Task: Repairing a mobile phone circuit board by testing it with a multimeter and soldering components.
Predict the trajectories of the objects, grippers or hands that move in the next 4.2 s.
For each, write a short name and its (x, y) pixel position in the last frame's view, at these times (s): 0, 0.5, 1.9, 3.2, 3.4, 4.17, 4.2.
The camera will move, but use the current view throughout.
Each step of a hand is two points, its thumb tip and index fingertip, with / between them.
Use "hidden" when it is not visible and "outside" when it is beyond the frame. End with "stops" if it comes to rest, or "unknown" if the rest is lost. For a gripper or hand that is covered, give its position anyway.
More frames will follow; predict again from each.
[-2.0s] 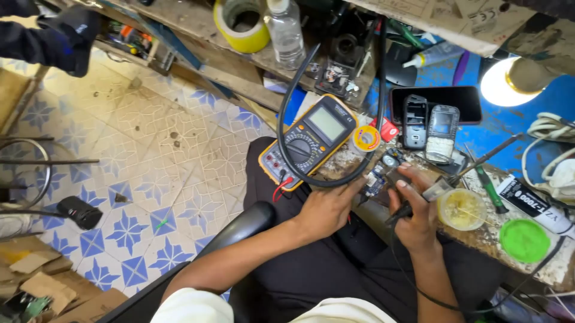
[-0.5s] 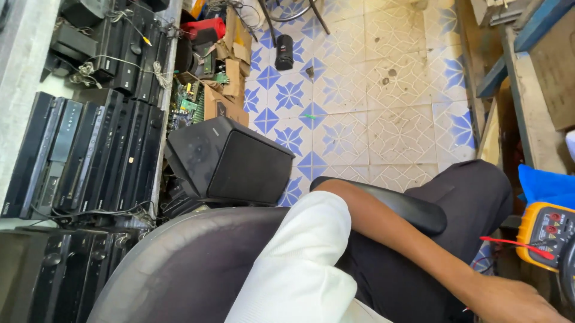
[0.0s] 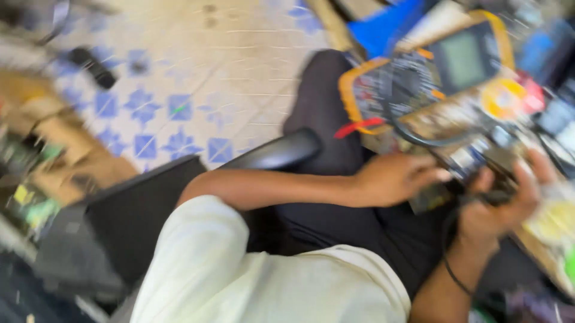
soldering iron with black and clear handle: hidden outside outside (560, 174) (561, 174) outside outside
laminated metal transformer block: (499, 164) (506, 152) (501, 155) (481, 162) (482, 161) (502, 155) (502, 155)
blue phone circuit board: (476, 154) (481, 141) (482, 139) (478, 143) stops
left hand: (446, 174)/(429, 178) (450, 173)/(438, 187) (458, 168)/(445, 188) (455, 172)/(435, 192) (454, 173)/(435, 193) (458, 170)/(437, 189) (458, 169)/(437, 189)
right hand: (487, 170)/(519, 162) (501, 162)/(527, 158) (507, 168)/(528, 162) (489, 178)/(507, 167) (490, 179)/(508, 167) (508, 170)/(529, 165) (508, 170)/(529, 165)

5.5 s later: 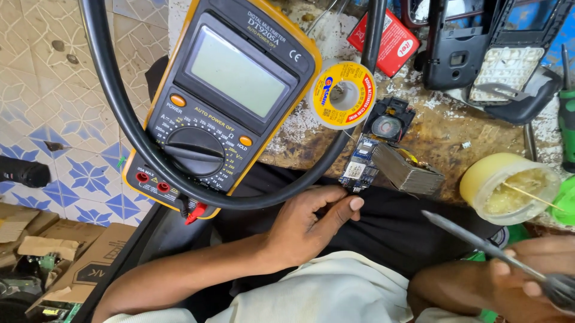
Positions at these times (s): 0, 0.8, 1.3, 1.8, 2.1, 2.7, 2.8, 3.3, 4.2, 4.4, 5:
soldering iron with black and clear handle: (535, 276) (498, 240) (467, 226) (449, 227) (445, 224) (434, 207) (431, 209) (435, 209) (436, 208) (435, 206) (427, 224)
right hand: (552, 293)/(535, 281) (564, 260)/(531, 247) (499, 223)/(486, 225) (476, 222)/(493, 204) (456, 207)/(472, 193) (432, 188)/(445, 175) (430, 192)/(442, 177) (438, 192)/(452, 175) (448, 189)/(461, 180) (445, 186)/(460, 177) (431, 210)/(456, 190)

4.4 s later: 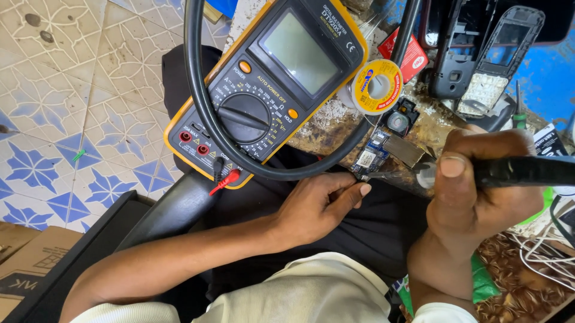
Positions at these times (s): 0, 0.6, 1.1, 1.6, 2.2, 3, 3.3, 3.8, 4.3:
soldering iron with black and clear handle: (437, 175) (433, 185) (432, 183) (432, 183) (432, 184) (430, 184) (430, 184) (430, 186) (432, 189)
right hand: (450, 153)/(453, 155) (442, 168)/(453, 161) (442, 165)/(449, 160) (443, 166)/(452, 161) (443, 168)/(450, 162) (442, 167)/(449, 161) (440, 166)/(449, 162) (439, 170)/(448, 165) (440, 174)/(450, 170)

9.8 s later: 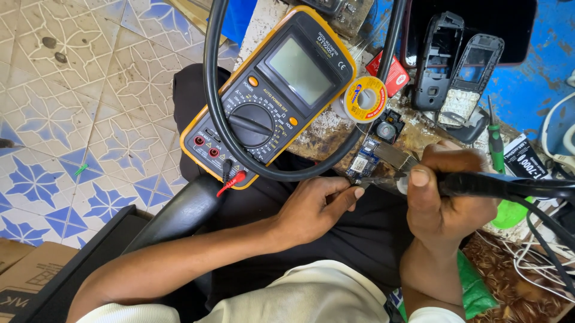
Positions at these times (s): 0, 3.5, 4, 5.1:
soldering iron with black and clear handle: (413, 185) hidden (439, 170) (430, 159)
laminated metal transformer block: (395, 158) (392, 191) (400, 160) (389, 162)
blue phone circuit board: (371, 145) (377, 140) (368, 142) (365, 158)
left hand: (360, 190)/(346, 213) (368, 171)/(373, 179) (351, 184)/(354, 199) (357, 194)/(358, 211)
right hand: (420, 168)/(423, 164) (382, 196)/(419, 181) (391, 175)/(433, 165) (393, 172)/(428, 170)

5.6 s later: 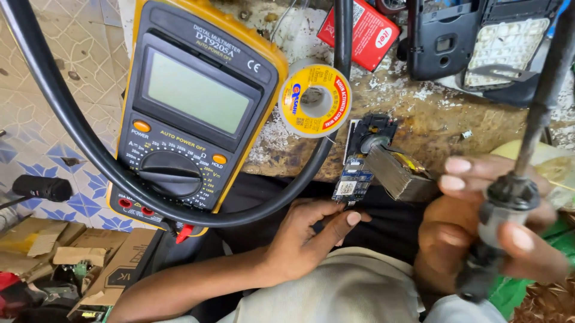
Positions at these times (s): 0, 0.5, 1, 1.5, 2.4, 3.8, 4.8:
soldering iron with black and clear handle: (508, 205) (519, 265) (459, 243) (452, 240) (439, 226) (414, 227) (415, 230)
left hand: (354, 216)/(370, 218) (345, 214)/(350, 226) (351, 215)/(353, 231) (348, 215)/(335, 237) (346, 214)/(328, 236) (345, 213)/(338, 238) (345, 213)/(331, 236)
right hand: (455, 232)/(515, 229) (500, 252)/(510, 245) (498, 259)/(472, 250) (499, 260)/(486, 254) (478, 241)/(459, 235) (445, 233)/(439, 226) (445, 244)/(437, 233)

